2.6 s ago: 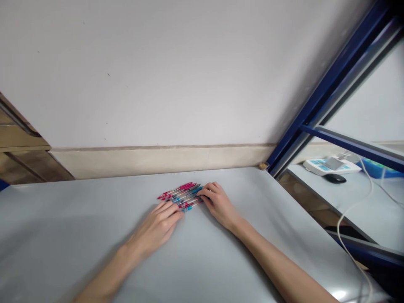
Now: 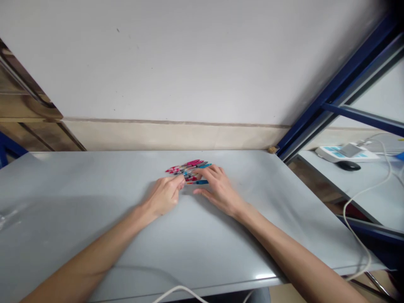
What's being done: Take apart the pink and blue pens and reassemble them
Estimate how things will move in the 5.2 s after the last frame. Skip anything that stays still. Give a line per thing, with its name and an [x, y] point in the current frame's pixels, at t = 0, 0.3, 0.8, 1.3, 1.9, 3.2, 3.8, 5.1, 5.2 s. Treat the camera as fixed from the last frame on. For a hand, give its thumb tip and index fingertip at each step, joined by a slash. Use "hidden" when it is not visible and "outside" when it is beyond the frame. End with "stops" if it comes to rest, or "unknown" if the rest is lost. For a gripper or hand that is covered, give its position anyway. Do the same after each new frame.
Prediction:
clear pen barrel with blue clip: [184, 183] [184, 184] [185, 185] [184, 184] [184, 186] hidden [169, 179] [172, 182] [172, 183]
blue pen grip section: [201, 182] [200, 183] [200, 183] [200, 184] [201, 182] [217, 165] hidden [210, 184] [210, 200]
red ink refill: hidden hidden hidden hidden [192, 187] [184, 177] [183, 170] [187, 173] [187, 173]
left hand: [176, 186]/[181, 190] [175, 188]/[181, 191] [181, 186]/[181, 192] [183, 184]/[178, 193] [182, 186]/[179, 195] [177, 176]/[176, 186] [178, 172]/[175, 183] [180, 176]/[177, 186] [180, 176]/[177, 186]
right hand: [196, 186]/[193, 180] [195, 187]/[192, 182] [199, 183]/[198, 185] [200, 184]/[195, 187] [202, 181]/[199, 184] [215, 167]/[212, 172] [198, 203]/[189, 209] [197, 189]/[198, 191] [197, 193]/[199, 197]

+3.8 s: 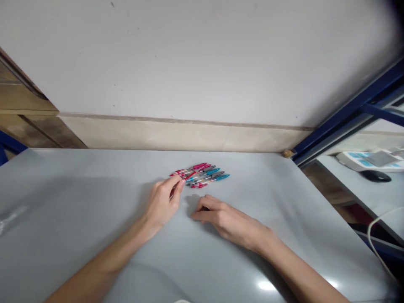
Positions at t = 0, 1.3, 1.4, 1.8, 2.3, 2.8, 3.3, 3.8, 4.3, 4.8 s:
clear pen barrel with blue clip: [173, 190] [176, 193] [176, 194] [178, 199] [180, 206] [186, 211] [173, 227] [172, 229] [168, 235] [168, 235]
blue pen grip section: hidden [221, 201] [220, 220] [213, 223] stops
red ink refill: [189, 176] [192, 179] [192, 180] [190, 185] [192, 196] [208, 193] [195, 223] [190, 229] [178, 232] [178, 232]
left hand: [183, 182]/[179, 193] [185, 185]/[181, 195] [185, 185]/[181, 196] [185, 190]/[182, 200] [189, 201]/[181, 215] [201, 203]/[202, 209] [181, 202]/[182, 201] [178, 201]/[176, 200] [176, 196]/[175, 204] [176, 193]/[171, 208]
right hand: [205, 217]/[194, 223] [205, 202]/[205, 204] [204, 206]/[206, 210] [203, 208]/[208, 210] [206, 208]/[207, 214] [217, 185]/[213, 191] [190, 206]/[202, 225] [188, 203]/[198, 222] [213, 181]/[207, 184] [213, 181]/[209, 185]

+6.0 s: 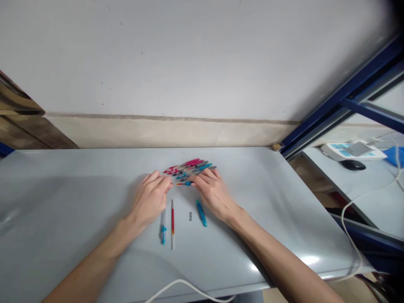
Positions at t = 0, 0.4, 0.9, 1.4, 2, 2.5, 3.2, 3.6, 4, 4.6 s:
clear pen barrel with pink clip: [172, 184] [174, 186] [173, 182] [179, 185] [154, 173] hidden hidden hidden hidden hidden
blue pen grip section: [188, 183] [192, 185] [196, 182] [198, 181] [202, 179] hidden hidden [204, 188] [215, 206] [202, 211]
small metal spring: hidden hidden hidden hidden hidden hidden [184, 228] [179, 235] stops
red ink refill: [178, 184] [181, 187] [183, 182] [186, 186] [168, 169] [172, 172] stops
left hand: [162, 186]/[167, 193] [163, 190]/[170, 195] [162, 186]/[178, 183] [181, 190]/[180, 190] [156, 174]/[160, 178] [161, 177]/[164, 182] [162, 179]/[165, 183] [162, 178]/[165, 183] [162, 179]/[166, 182] [166, 178]/[169, 183]
right hand: [192, 183]/[188, 181] [193, 185]/[190, 185] [200, 182]/[191, 183] [191, 188]/[187, 189] [200, 179]/[199, 186] [184, 208]/[185, 210] [184, 213]/[185, 219] [193, 192]/[197, 197] [207, 193]/[207, 198] [202, 190]/[205, 200]

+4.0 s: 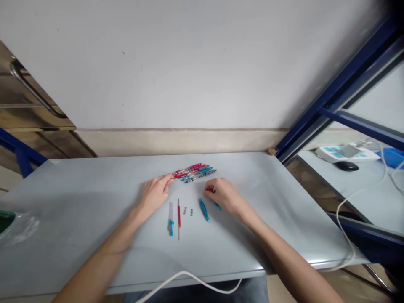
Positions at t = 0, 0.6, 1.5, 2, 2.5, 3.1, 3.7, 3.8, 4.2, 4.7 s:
blue pen grip section: [203, 210] [203, 210] [203, 210] [203, 210] [195, 215] [189, 217] stops
clear pen barrel with pink clip: hidden hidden [176, 188] [172, 187] [170, 187] [164, 199] [164, 201] stops
blue pen grip section: [216, 203] [205, 206] [203, 209] stops
red ink refill: [179, 176] [180, 174] [202, 180] [188, 208] [192, 206] [181, 204] [179, 208] [178, 216] [179, 219] [182, 219]
left hand: [170, 181]/[173, 183] [173, 179]/[176, 184] [182, 187]/[185, 187] [177, 184]/[180, 186] [176, 184]/[179, 186] [172, 181]/[173, 185] stops
right hand: [209, 192]/[210, 197] [204, 189]/[207, 197] [209, 171]/[205, 178] [189, 197]/[192, 206] [193, 194]/[196, 203] [183, 189]/[189, 197] [177, 198]/[181, 204] [175, 201]/[179, 206] [175, 205]/[180, 207] [177, 206]/[180, 208]

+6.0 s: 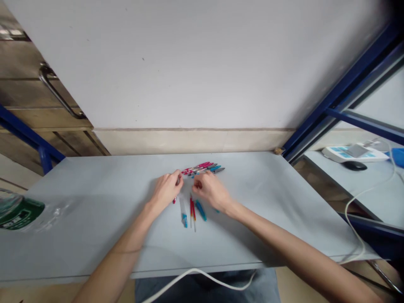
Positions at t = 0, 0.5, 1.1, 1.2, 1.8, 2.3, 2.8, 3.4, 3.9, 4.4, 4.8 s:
clear pen barrel with pink clip: [175, 196] [171, 204] [177, 212] stops
clear pen barrel with black refill: hidden hidden hidden hidden [202, 175] [202, 175] [203, 176] [193, 173] [192, 171] [192, 174] [190, 177]
dark gray pen grip section: [219, 170] hidden hidden hidden hidden hidden [216, 170] [219, 172] [206, 170] [203, 175] [202, 176]
left hand: [181, 178]/[181, 179] [180, 185]/[178, 187] [184, 192]/[180, 195] [184, 191]/[181, 193] [186, 198]/[181, 194] [186, 198]/[182, 194] [186, 189]/[180, 191] [185, 177]/[191, 175] [188, 173]/[193, 170] [183, 180]/[189, 180] [179, 181]/[187, 181]
right hand: [197, 187]/[198, 191] [211, 176]/[213, 183] [214, 174]/[216, 181] [214, 174]/[216, 181] [215, 173]/[217, 180] [214, 174]/[217, 180] [216, 172]/[212, 172] [218, 171]/[215, 171] [205, 171]/[202, 174] [203, 174]/[198, 174] [202, 176]/[198, 175]

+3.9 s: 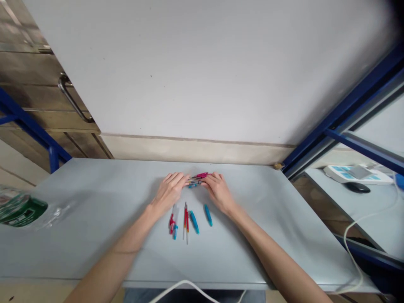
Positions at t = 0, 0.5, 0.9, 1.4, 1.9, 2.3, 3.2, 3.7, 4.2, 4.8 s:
clear pen barrel with black refill: [189, 181] [189, 184] [187, 186] [187, 185] [184, 184] [191, 184] [175, 177] [180, 181] stops
dark gray pen grip section: [203, 181] [200, 185] [199, 186] [197, 186] [196, 185] [199, 184] [220, 178] hidden hidden hidden
left hand: [186, 182]/[191, 180] [180, 189]/[186, 190] [177, 189]/[184, 190] [179, 189]/[184, 190] [178, 187]/[183, 188] [182, 191]/[192, 187] [175, 179]/[174, 183] [180, 183]/[179, 186] stops
right hand: [202, 182]/[200, 184] [200, 185]/[195, 185] [198, 186]/[195, 186] [195, 190]/[193, 186] [203, 186]/[195, 186] [206, 190]/[192, 185] [217, 179]/[213, 180] [194, 207]/[188, 211] [194, 213]/[189, 222] [203, 209]/[203, 220]

